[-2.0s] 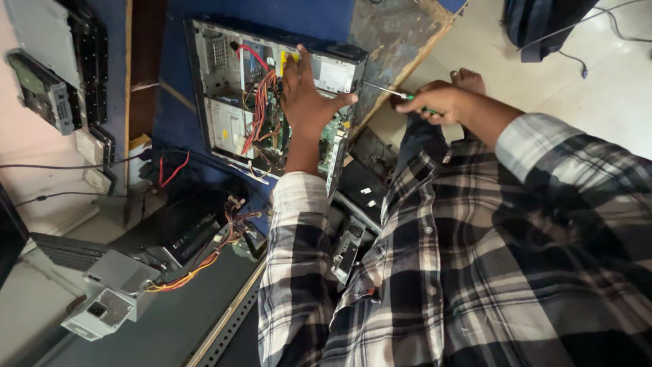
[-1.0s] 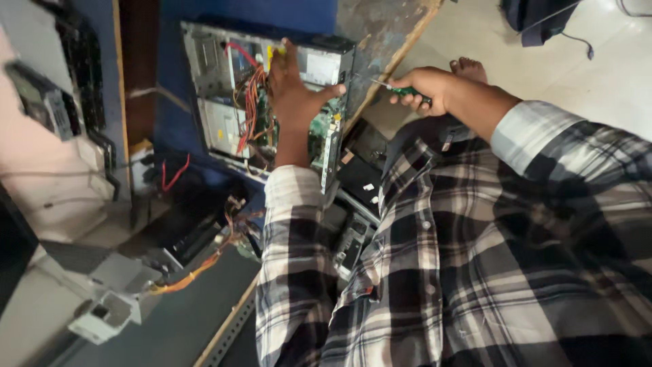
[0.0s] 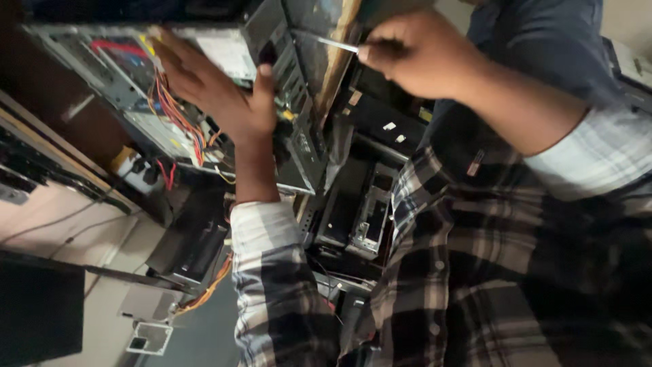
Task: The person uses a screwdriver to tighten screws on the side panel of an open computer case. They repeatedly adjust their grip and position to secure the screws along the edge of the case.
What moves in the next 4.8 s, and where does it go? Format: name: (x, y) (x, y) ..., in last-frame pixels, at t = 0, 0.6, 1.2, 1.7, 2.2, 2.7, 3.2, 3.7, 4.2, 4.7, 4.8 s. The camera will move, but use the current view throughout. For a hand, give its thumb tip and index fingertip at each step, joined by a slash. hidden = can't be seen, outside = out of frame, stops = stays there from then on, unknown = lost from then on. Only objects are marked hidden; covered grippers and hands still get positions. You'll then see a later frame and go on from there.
green-handled screwdriver: (361, 50) (382, 43) (382, 20) (306, 21) (316, 22) (377, 32) (369, 35) (371, 35) (369, 34) (367, 17) (368, 12)
left hand: (269, 67)/(165, 40) (264, 76)/(165, 42) (268, 73)/(166, 42) (272, 72)/(169, 41) (272, 70)/(171, 39) (270, 74)/(173, 42) (269, 75)/(173, 41) (270, 73)/(174, 40) (274, 66)/(176, 39) (284, 56)/(167, 3) (285, 54)/(165, 0)
right hand: (362, 55)/(372, 57) (378, 61)/(394, 46) (361, 39)/(373, 32) (293, 29)/(308, 25) (305, 29)/(318, 21) (385, 49)/(388, 21) (376, 50)/(379, 30) (379, 51)/(384, 33) (367, 51)/(379, 20) (347, 15)/(359, 48) (349, 11)/(362, 38)

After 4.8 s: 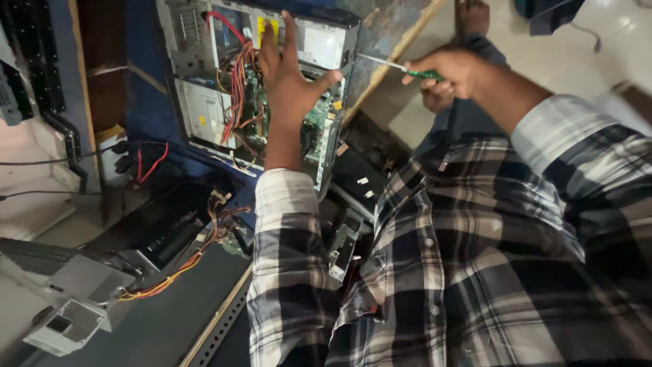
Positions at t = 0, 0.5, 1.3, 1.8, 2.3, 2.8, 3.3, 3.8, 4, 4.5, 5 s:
green-handled screwdriver: (405, 69) (405, 65) (409, 56) (405, 64) (408, 66) (430, 65) (415, 80) (405, 72) stops
left hand: (345, 76)/(285, 14) (345, 78)/(284, 13) (344, 77)/(285, 12) (342, 76)/(283, 11) (344, 75)/(283, 13) (366, 88)/(359, 76) (356, 48)/(365, 40) (357, 46)/(356, 35) (356, 46)/(355, 39) (352, 47)/(353, 39) (362, 44)/(361, 43)
right hand: (396, 64)/(395, 85) (396, 70)/(421, 67) (402, 60)/(415, 47) (398, 72)/(417, 61) (408, 75)/(416, 62) (425, 72)/(431, 60) (412, 87)/(418, 77) (404, 80)/(406, 68) (401, 78)/(403, 67) (399, 79)/(398, 70) (397, 92)/(409, 74)

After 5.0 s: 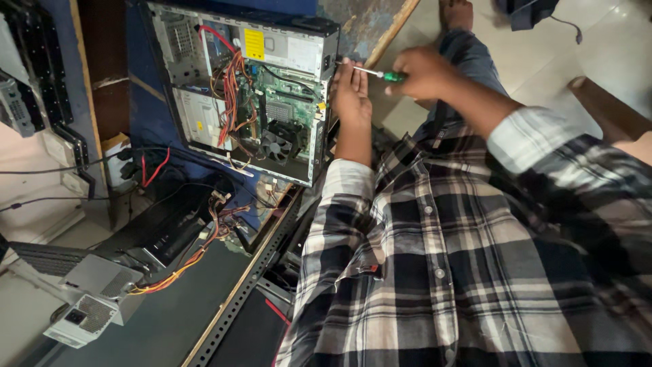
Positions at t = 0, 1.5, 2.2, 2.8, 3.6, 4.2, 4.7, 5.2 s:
left hand: (343, 49)/(343, 47) (367, 52)/(362, 48) (368, 43)/(364, 47) (368, 40)/(362, 43) (368, 41)/(359, 43) (367, 42)/(359, 43) (368, 41)/(363, 40) (367, 39)/(364, 41)
right hand: (376, 92)/(386, 74) (373, 59)/(379, 84) (379, 63)/(390, 63) (377, 63)/(388, 62) (384, 64)/(391, 80) (384, 63)/(394, 79) (384, 69)/(403, 71) (381, 63)/(397, 66)

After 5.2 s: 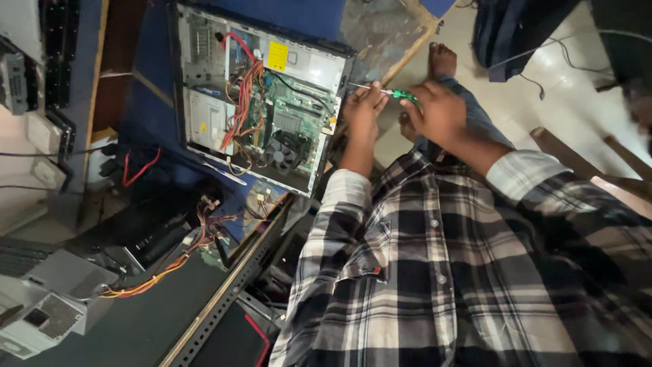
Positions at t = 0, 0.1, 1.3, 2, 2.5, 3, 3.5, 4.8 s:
left hand: (379, 70)/(375, 72) (379, 71)/(369, 75) (372, 70)/(364, 72) (365, 73)/(366, 77) (355, 101)/(348, 91) (344, 65)/(336, 44) (345, 65)/(337, 43) unknown
right hand: (391, 92)/(403, 97) (392, 90)/(402, 100) (386, 98)/(395, 88) (385, 101)/(393, 92) (390, 98)/(399, 91) (390, 106)/(399, 98) (391, 102)/(401, 99) (383, 108)/(390, 96)

